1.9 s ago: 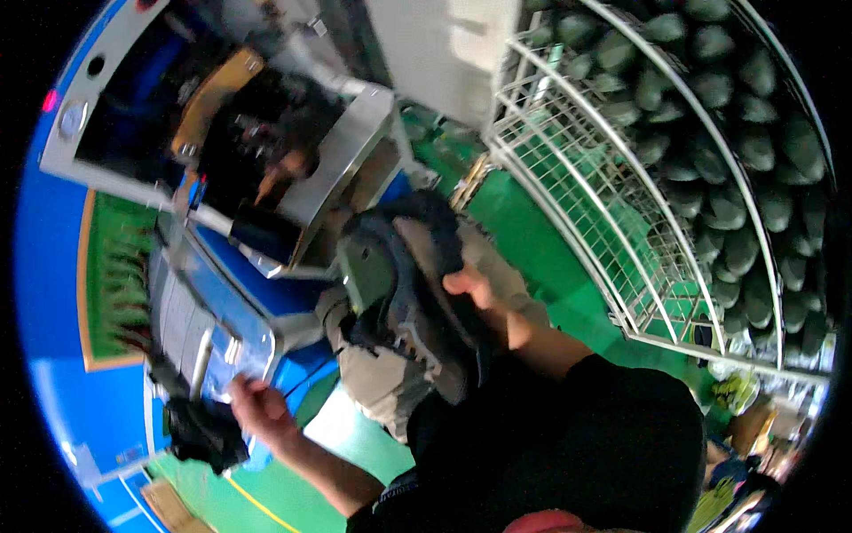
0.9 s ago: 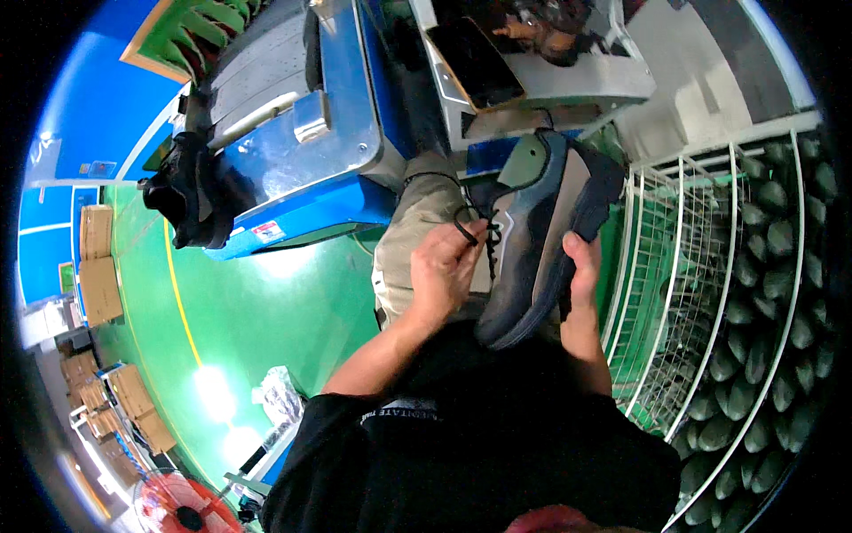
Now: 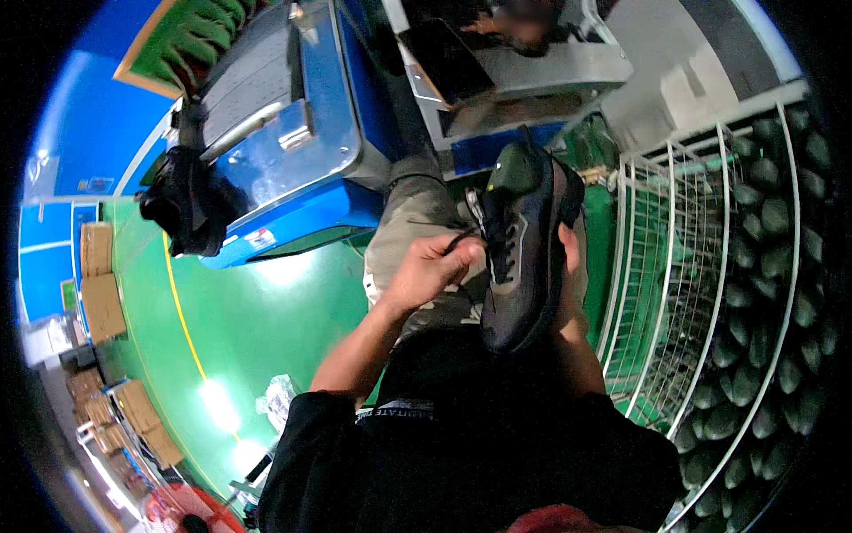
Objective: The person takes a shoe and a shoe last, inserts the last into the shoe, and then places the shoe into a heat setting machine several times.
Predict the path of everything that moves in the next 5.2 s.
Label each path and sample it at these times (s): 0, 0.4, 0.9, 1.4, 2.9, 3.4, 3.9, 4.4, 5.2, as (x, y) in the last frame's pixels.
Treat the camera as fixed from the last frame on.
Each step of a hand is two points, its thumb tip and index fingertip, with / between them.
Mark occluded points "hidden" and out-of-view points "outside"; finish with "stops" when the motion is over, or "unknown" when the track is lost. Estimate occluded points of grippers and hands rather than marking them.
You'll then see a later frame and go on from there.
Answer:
black and grey sneaker: (528, 251) (539, 253) (522, 259) (525, 258) outside outside outside (623, 186) (198, 232)
green shoe last: (515, 168) (529, 159) (493, 178) (499, 181) hidden hidden outside outside outside
left hand: (477, 257)/(483, 256) (483, 236)/(489, 210) (455, 263)/(457, 251) (467, 276)/(479, 287) (544, 54)/(569, 64) (506, 162)/(524, 174) (534, 179)/(547, 192) (482, 142)/(562, 166) (184, 365)/(189, 315)
right hand: (566, 222)/(530, 213) (573, 232)/(546, 222) (555, 230)/(531, 225) (556, 234)/(530, 227) outside outside unknown

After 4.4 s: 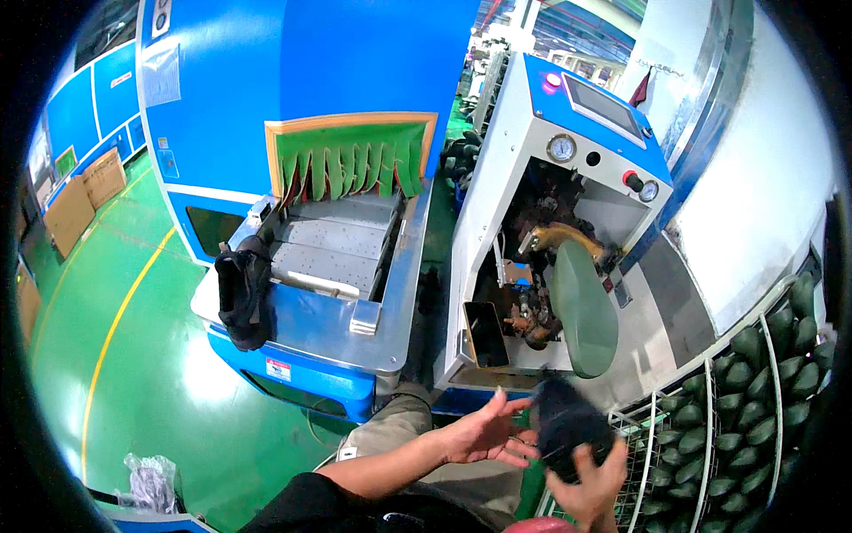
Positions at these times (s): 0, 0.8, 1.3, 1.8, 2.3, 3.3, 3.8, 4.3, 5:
black and grey sneaker: (572, 426) (316, 345) (279, 295) (280, 322) hidden hidden hidden hidden hidden
green shoe last: (583, 306) (580, 318) (540, 463) (524, 471) (526, 481) (528, 501) outside hidden hidden
black and grey sneaker: (245, 292) (245, 292) (245, 292) (228, 304) hidden hidden hidden hidden hidden
left hand: (505, 393)/(539, 416) (230, 412)/(244, 381) (270, 333)/(252, 322) (269, 361)/(246, 355) unknown
right hand: (554, 474)/(579, 438) (603, 344)/(575, 317) (552, 489)/(557, 464) (529, 500)/(537, 467) (521, 474)/(527, 446) (518, 516)/(531, 513) unknown

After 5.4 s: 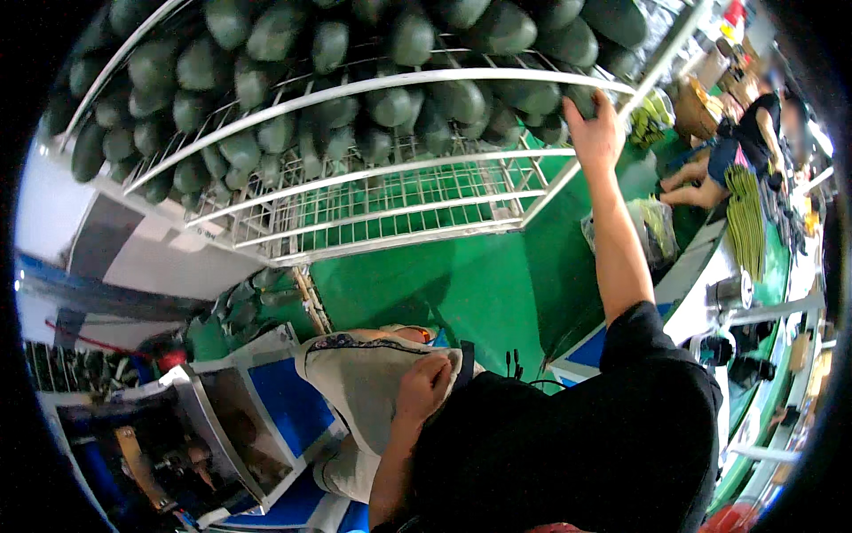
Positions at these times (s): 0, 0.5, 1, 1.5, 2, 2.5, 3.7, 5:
left hand: (443, 366)/(441, 361) (430, 345)/(429, 341) (407, 341)/(420, 340) (398, 342)/(412, 337) (374, 355)/(388, 346) (364, 354)/(379, 346) (328, 434)/(332, 427) (340, 394)/(344, 391)
right hand: (567, 100)/(596, 91) (575, 82)/(630, 97) (547, 130)/(577, 115) (421, 181)/(432, 163) (252, 142)/(283, 125) (335, 247)/(321, 221) (335, 420)/(328, 416) (335, 363)/(335, 354)

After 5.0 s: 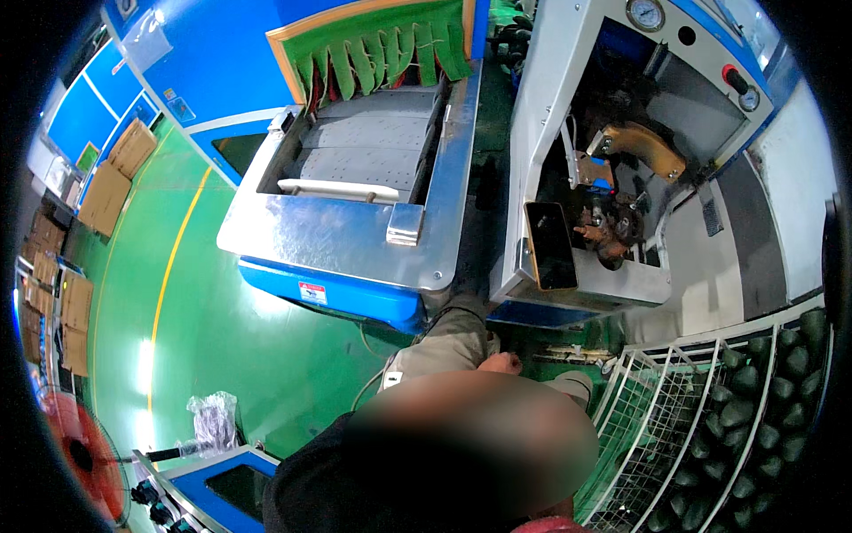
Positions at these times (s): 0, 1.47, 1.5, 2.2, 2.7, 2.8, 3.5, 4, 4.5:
black and grey sneaker: hidden (391, 76) (392, 80) (330, 166) (326, 199) (326, 199) (333, 206) (345, 206) (352, 199)
green shoe last: hidden hidden hidden (362, 127) (344, 141) (344, 141) (350, 165) hidden hidden
left hand: (518, 367)/(514, 365) (396, 98)/(377, 83) (392, 101)/(375, 84) (269, 211)/(286, 182) (296, 234)/(276, 201) (309, 183)/(289, 151) (335, 202)/(317, 193) (315, 178)/(296, 180) (336, 191)/(301, 188)
right hand: (556, 397)/(558, 395) (618, 306)/(631, 293) (617, 305)/(632, 292) (624, 271)/(624, 286) (626, 268)/(626, 283) (623, 266)/(623, 281) (630, 274)/(630, 291) (572, 380)/(578, 377) (510, 468)/(514, 465)

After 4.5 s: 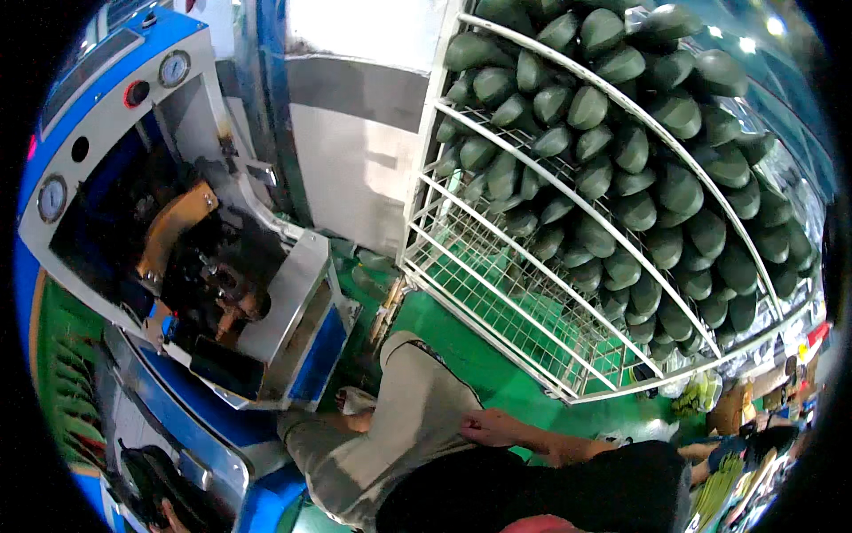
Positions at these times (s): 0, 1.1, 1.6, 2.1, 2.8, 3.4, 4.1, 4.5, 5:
black and grey sneaker: (170, 490) (405, 399) (410, 405) (404, 408) (414, 402) (413, 402) (402, 406) (399, 410) (394, 415)
green shoe last: hidden (348, 380) (354, 377) (348, 376) (360, 360) (358, 368) (341, 380) (345, 378) (334, 389)
left hand: (163, 499)/(160, 521) (319, 423)/(326, 410) (220, 468)/(228, 449) (266, 503)/(283, 501) outside/(228, 527) (271, 449)/(289, 434) (338, 448)/(329, 444) (343, 506)/(334, 504) (361, 449)/(353, 442)
right hand: (463, 434)/(464, 426) (438, 393)/(408, 365) (438, 392)/(404, 383) (427, 384)/(395, 384) (431, 370)/(398, 374) (437, 376)/(403, 388) (414, 387)/(391, 385) (408, 393)/(387, 386) (401, 394)/(380, 382)

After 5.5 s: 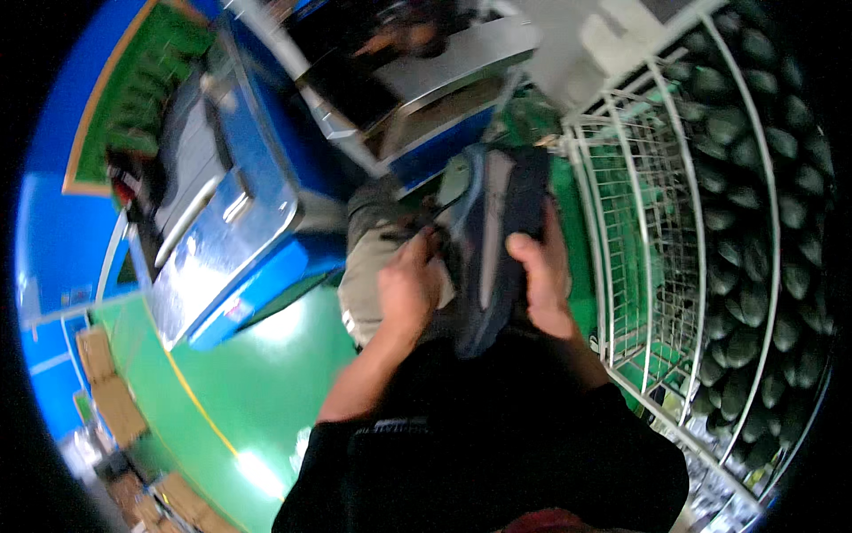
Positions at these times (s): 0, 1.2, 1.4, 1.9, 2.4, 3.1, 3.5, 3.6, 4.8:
black and grey sneaker: (490, 247) (468, 256) (515, 231) (550, 91) outside outside outside outside outside
green shoe last: (457, 180) (436, 196) (477, 168) (460, 53) outside hidden hidden hidden hidden
left hand: (432, 247)/(431, 239) (422, 300)/(428, 292) (416, 223)/(412, 205) (484, 175)/(486, 161) (450, 5)/(476, 5) (392, 64)/(436, 65) (397, 87)/(435, 94) (423, 106)/(446, 123) unknown
right hand: (512, 245)/(538, 196) (504, 236)/(482, 229) (552, 225)/(518, 211) (598, 101)/(593, 24) outside outside outside outside outside

